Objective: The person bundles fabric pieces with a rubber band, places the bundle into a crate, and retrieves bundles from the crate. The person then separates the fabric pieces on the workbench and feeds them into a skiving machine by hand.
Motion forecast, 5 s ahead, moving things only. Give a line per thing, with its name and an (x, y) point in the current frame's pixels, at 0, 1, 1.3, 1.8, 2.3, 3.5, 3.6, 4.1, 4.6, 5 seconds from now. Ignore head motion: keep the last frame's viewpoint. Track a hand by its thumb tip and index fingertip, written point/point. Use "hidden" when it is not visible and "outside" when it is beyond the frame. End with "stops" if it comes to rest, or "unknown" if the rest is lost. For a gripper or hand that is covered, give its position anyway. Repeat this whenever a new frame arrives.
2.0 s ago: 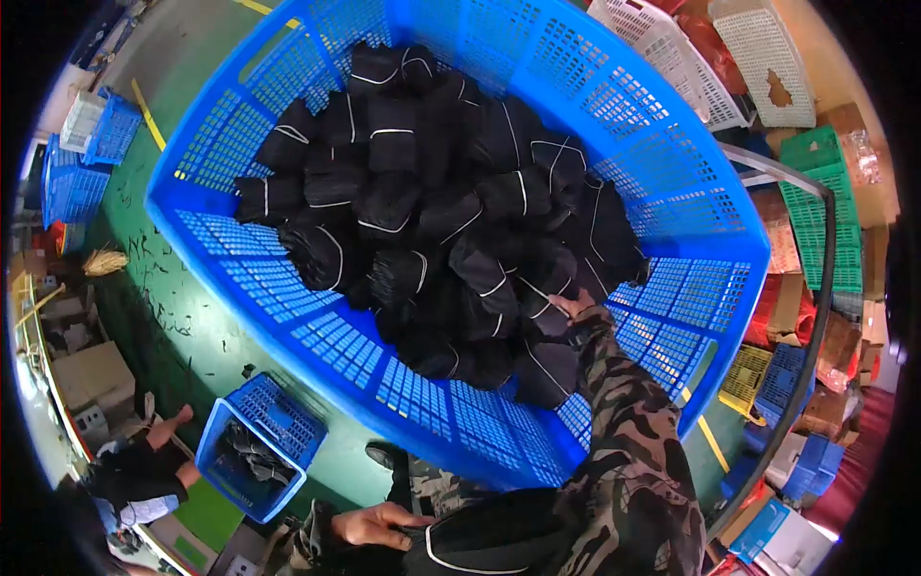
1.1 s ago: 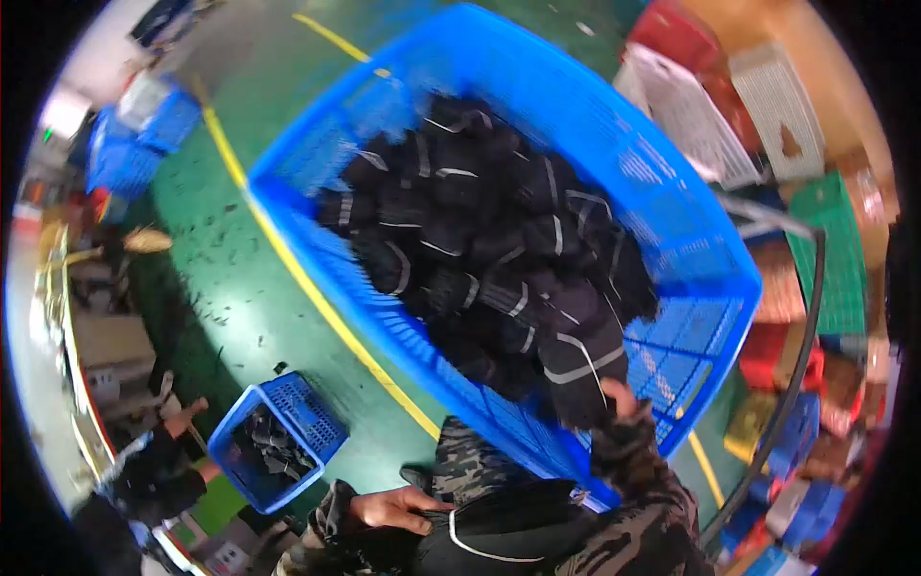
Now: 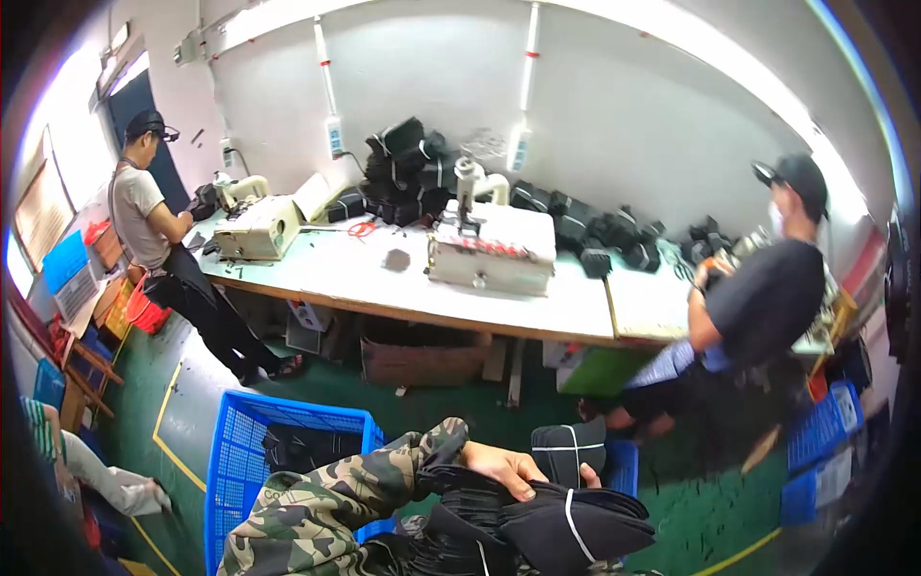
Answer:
cross-tied black fabric bundle: (568, 452) hidden hidden (484, 165) stops
black fabric bundle with white band: (578, 526) hidden hidden (417, 172) (390, 200) (345, 176) stops
thick black fabric bundle with white band: (468, 554) (425, 321) (419, 277) (393, 217) (327, 206) (330, 209) (339, 202) (363, 209) (395, 247) (394, 259)
loose stack of black fabric pieces: (469, 505) hidden hidden (389, 275) (343, 256) (333, 259) (345, 269) (370, 281) (390, 307) (356, 280)
left hand: (532, 501)/(549, 510) (420, 233)/(419, 231) (423, 222)/(427, 223) (409, 203)/(424, 210) (351, 194)/(361, 206) (341, 207)/(347, 214) (353, 217)/(360, 226) (365, 235)/(369, 243) (381, 257)/(379, 264) (333, 247)/(339, 254)
right hand: (575, 480)/(578, 468) (332, 281)/(325, 280) (427, 187)/(427, 185) (435, 162)/(436, 170) (411, 199)/(413, 208) (350, 176)/(350, 190) (354, 183)/(350, 188) (369, 216)/(379, 211) (411, 242)/(405, 255) (409, 253)/(410, 264)

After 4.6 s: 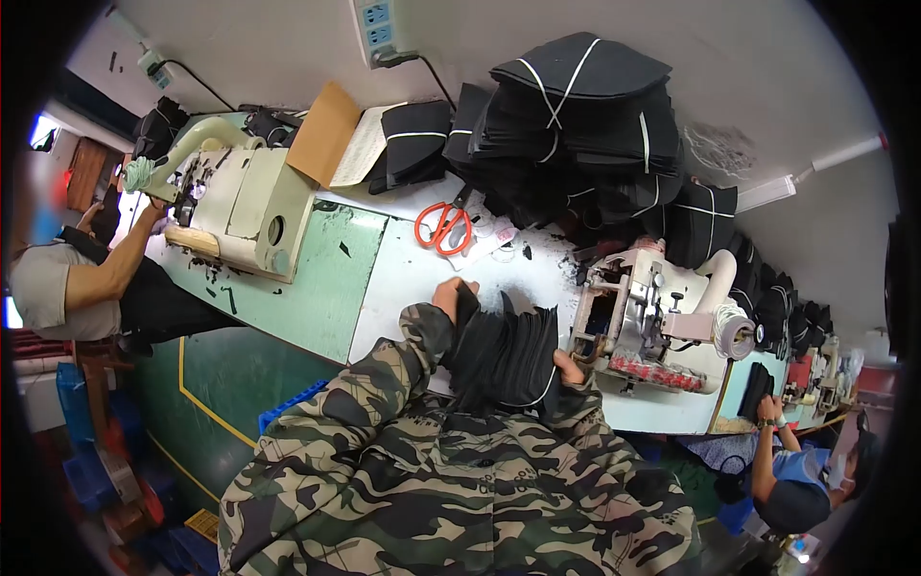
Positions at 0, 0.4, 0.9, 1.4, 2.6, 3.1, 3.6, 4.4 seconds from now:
thick black fabric bundle with white band: (524, 360) (512, 356) (507, 345) (505, 361) (442, 256) (372, 116) (406, 107) (406, 114)
loose stack of black fabric pieces: (475, 343) (433, 324) (448, 286) (446, 280) (462, 316) stops
left hand: (477, 294)/(470, 297) (403, 327)/(409, 313) (460, 334)/(414, 280) (462, 332)/(438, 289) (397, 254)/(399, 232) (343, 111)/(349, 123) (423, 168)/(419, 184) (366, 132)/(358, 137)
right hand: (554, 365)/(531, 348) (539, 350)/(529, 344) (538, 339)/(522, 329) (519, 362)/(522, 337) (526, 350)/(530, 340) (525, 358)/(532, 348) (526, 360)/(538, 344) (519, 341)/(542, 321)

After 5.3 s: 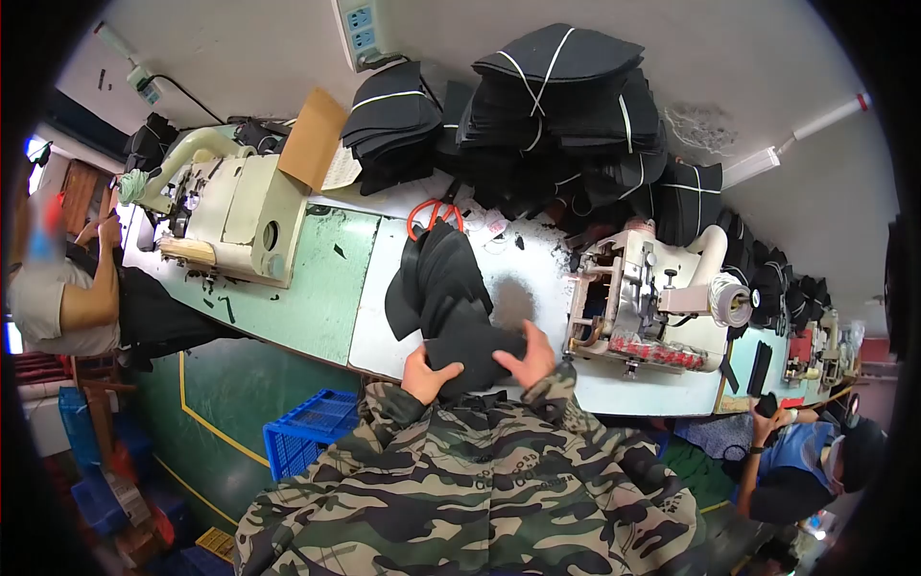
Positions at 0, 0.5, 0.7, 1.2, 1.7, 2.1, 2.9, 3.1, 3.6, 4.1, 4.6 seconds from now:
loose stack of black fabric pieces: (452, 314) (450, 294) (454, 290) (457, 303) (480, 351) (472, 364) (496, 360) (499, 361) (517, 376) (513, 377) (522, 330)
single fan-shaped black fabric piece: hidden hidden hidden hidden hidden hidden hidden hidden (456, 345) (456, 345) (467, 360)
left hand: (460, 363)/(447, 346) (431, 268)/(398, 259) (442, 259)/(410, 260) (460, 305)/(439, 274) (473, 367)/(453, 323) (471, 370)/(445, 317) (496, 391)/(483, 323) (491, 388)/(477, 322) (508, 399)/(514, 346) (506, 385)/(523, 354) (463, 394)/(478, 367)
right hand: (500, 353)/(527, 321) (475, 317)/(491, 302) (478, 315)/(489, 297) (471, 331)/(502, 290) (485, 354)/(503, 324) (493, 383)/(489, 349) (506, 381)/(496, 353) (504, 381)/(496, 350) (529, 409)/(525, 353) (520, 406)/(500, 354) (534, 361)/(545, 313)

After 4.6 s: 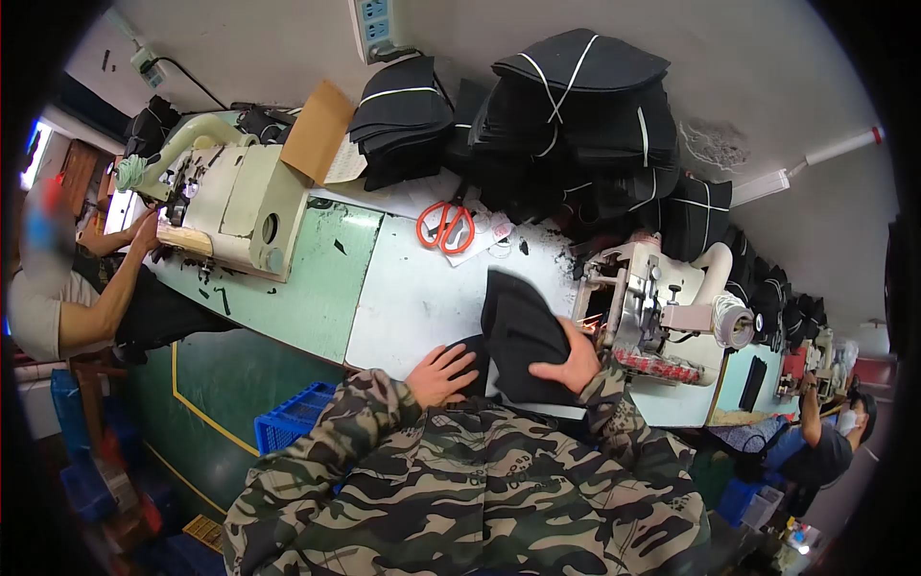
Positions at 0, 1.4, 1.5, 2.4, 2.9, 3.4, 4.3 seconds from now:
loose stack of black fabric pieces: (524, 338) (481, 338) (472, 332) (479, 316) (416, 316) (442, 325) (452, 324)
single fan-shaped black fabric piece: (466, 364) (371, 276) stops
left hand: (460, 398)/(477, 372) (477, 357)/(444, 318) (464, 338)/(427, 306) (484, 343)/(456, 276) (414, 320)/(372, 271) (448, 340)/(415, 296) (469, 343)/(430, 302)
right hand: (535, 371)/(548, 322) (488, 361)/(505, 323) (488, 335)/(492, 322) (495, 328)/(501, 326) (544, 311)/(573, 293) (445, 355)/(473, 316) (466, 351)/(477, 320)

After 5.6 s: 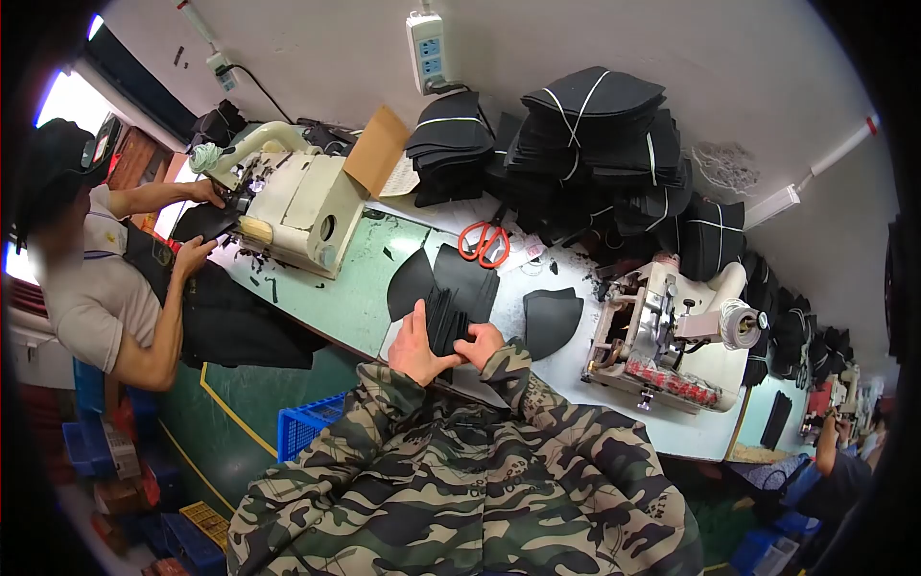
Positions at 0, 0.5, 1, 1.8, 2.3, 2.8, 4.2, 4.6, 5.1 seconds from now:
loose stack of black fabric pieces: (448, 325) (443, 332) (462, 329) (471, 332) (444, 335) (439, 335) (433, 331) (462, 332) (464, 335)
left hand: (455, 359)/(418, 301) (433, 344)/(405, 300) (468, 352)/(438, 306) (486, 348)/(445, 305) (442, 344)/(412, 309) (451, 353)/(421, 320) (427, 337)/(413, 317) (455, 337)/(446, 326) (463, 340)/(447, 332)
right hand: (452, 341)/(465, 343) (478, 341)/(482, 335) (455, 371)/(483, 325) (477, 355)/(480, 339) (487, 352)/(491, 333) (445, 340)/(453, 338) (558, 327)/(564, 315) (446, 373)/(478, 335) (479, 352)/(482, 338)

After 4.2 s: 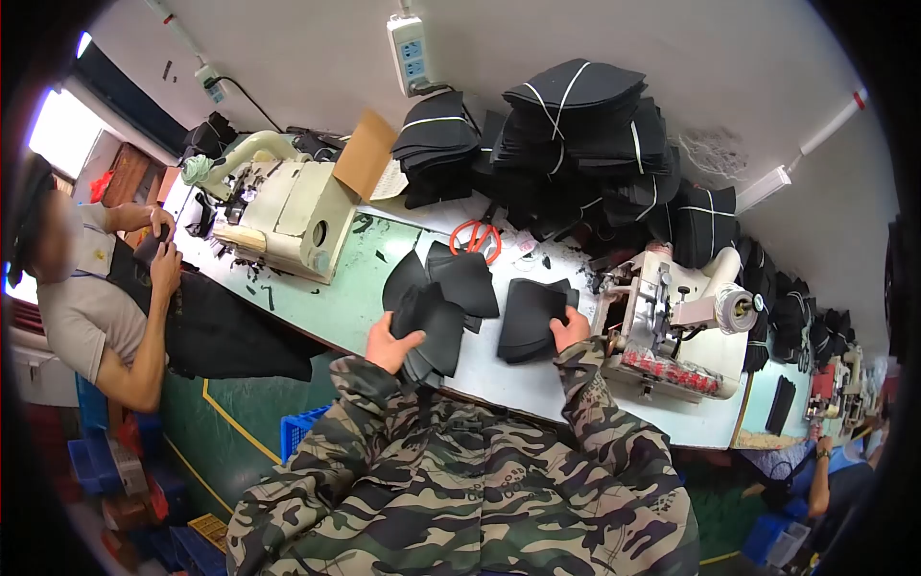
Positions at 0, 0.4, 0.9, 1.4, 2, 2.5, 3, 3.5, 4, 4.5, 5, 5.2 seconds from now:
loose stack of black fabric pieces: (427, 331) (456, 330) (458, 333) (467, 331) (470, 333) (432, 336) (441, 335) (456, 339) (455, 340) (459, 345) (429, 338) (439, 336)
left hand: (421, 337)/(407, 318) (449, 335)/(440, 326) (457, 338)/(442, 331) (481, 345)/(457, 333) (473, 356)/(450, 331) (430, 346)/(416, 327) (446, 352)/(428, 338) (465, 363)/(438, 337) (465, 364)/(444, 341) (462, 365)/(447, 350) (411, 334)/(412, 330) (430, 339)/(421, 326)
right hand: (552, 321)/(558, 309) (442, 372)/(473, 333) (474, 350)/(476, 336) (475, 361)/(474, 344) (480, 360)/(481, 346) (502, 322)/(503, 298) (440, 340)/(450, 338) (462, 349)/(468, 344) (467, 354)/(470, 353) (473, 358)/(477, 358) (565, 322)/(567, 321) (525, 332)/(546, 303)

